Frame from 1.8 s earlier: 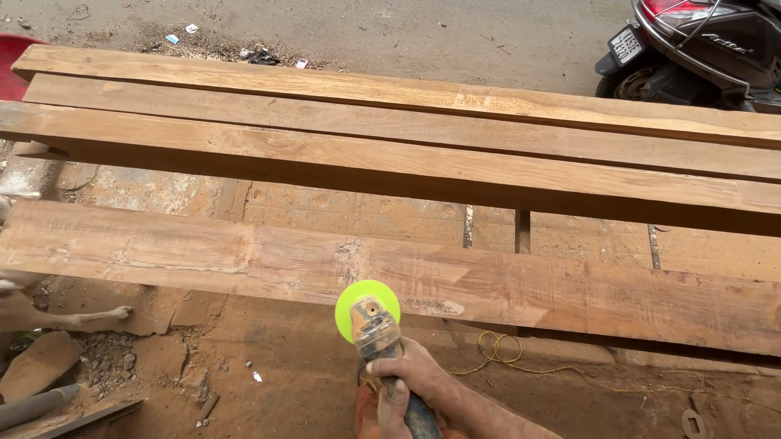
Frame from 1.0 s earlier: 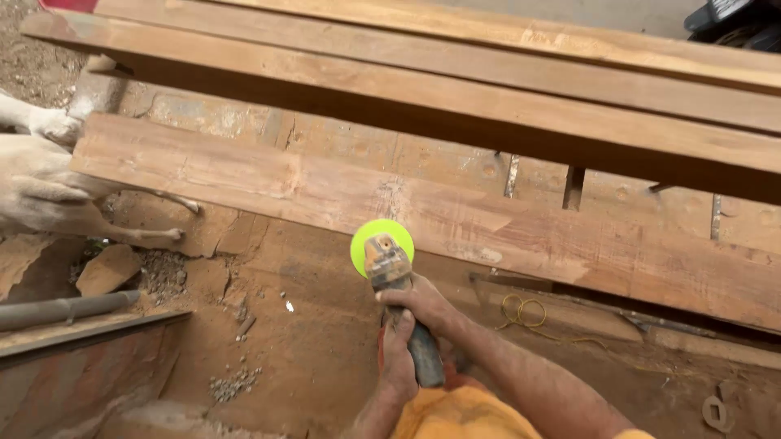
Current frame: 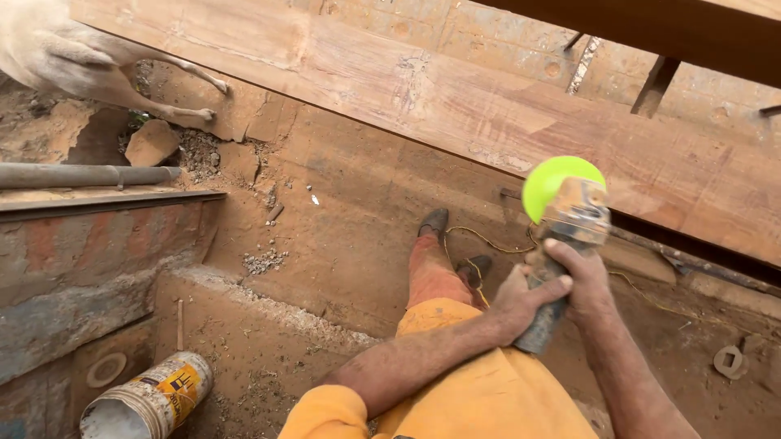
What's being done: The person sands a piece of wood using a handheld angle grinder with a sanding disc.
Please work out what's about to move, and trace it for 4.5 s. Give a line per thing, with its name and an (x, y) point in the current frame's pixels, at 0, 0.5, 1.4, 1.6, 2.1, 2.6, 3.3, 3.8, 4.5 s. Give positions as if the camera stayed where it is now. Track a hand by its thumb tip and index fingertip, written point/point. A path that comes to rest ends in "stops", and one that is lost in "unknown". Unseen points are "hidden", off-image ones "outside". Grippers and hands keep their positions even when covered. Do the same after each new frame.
angle grinder with green sanding disc: (566, 241) (528, 228) (394, 127) (453, 127) (712, 194) (750, 238) (555, 188) (536, 191) outside
left hand: (565, 285)/(553, 279) (525, 266)/(517, 260) (407, 159)/(425, 163) (464, 162)/(471, 167) (719, 231)/(676, 227) (753, 280)/(704, 275) (554, 225)/(541, 224) (549, 227)/(541, 225) outside/(780, 306)
right hand: (552, 248)/(543, 242) (507, 235)/(502, 231) (385, 140)/(394, 133) (437, 137)/(444, 132) (700, 193)/(680, 191) (741, 236)/(716, 232) (537, 190)/(535, 187) (523, 200)/(522, 194) outside

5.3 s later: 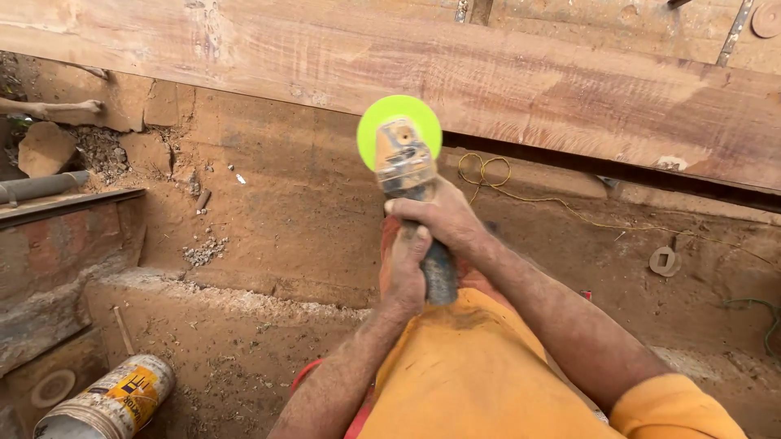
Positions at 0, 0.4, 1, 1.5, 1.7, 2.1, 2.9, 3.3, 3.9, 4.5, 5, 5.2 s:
angle grinder with green sanding disc: (410, 187) (646, 225) (352, 165) (607, 193) (598, 197) (275, 164) (702, 217) (664, 230) (622, 234) (700, 218) (724, 248) (594, 243)
left hand: (423, 228)/(436, 218) (646, 268)/(600, 260) (372, 196)/(394, 195) (606, 238)/(582, 236) (598, 244)/(565, 236) (287, 200)/(331, 192) (700, 255)/(644, 247) (620, 252)/(598, 217) unknown
right hand: (396, 209)/(404, 192) (635, 224)/(618, 220) (345, 178)/(356, 167) (596, 193)/(582, 193) (591, 196)/(578, 193) (249, 184)/(270, 171) (694, 215)/(667, 212) (679, 226)/(663, 216) (610, 232)/(603, 227) (668, 215)/(663, 224) (700, 238)/(691, 243) (579, 244)/(590, 244)

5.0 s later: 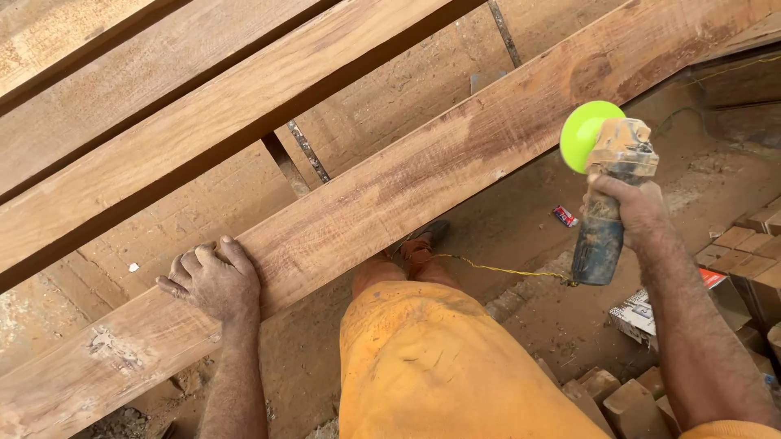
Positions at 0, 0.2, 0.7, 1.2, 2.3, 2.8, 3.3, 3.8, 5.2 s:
angle grinder with green sanding disc: (610, 180) (512, 251) (522, 251) (514, 244) (565, 157) (584, 161) (580, 178) (577, 183) (538, 233)
left hand: (227, 240)/(212, 252) (228, 239)/(215, 253) (225, 240)/(217, 254) (226, 244)/(218, 259) (235, 245)/(223, 258) (232, 244)/(225, 253) (229, 243)/(223, 254) (230, 241)/(226, 253) (229, 232)/(225, 242)
right hand: (585, 191)/(586, 187) (499, 268)/(513, 248) (511, 269)/(525, 254) (501, 264)/(516, 245) (543, 171)/(550, 165) (554, 179)/(561, 171) (556, 192)/(564, 185) (556, 202)/(566, 193) (520, 257)/(535, 235)

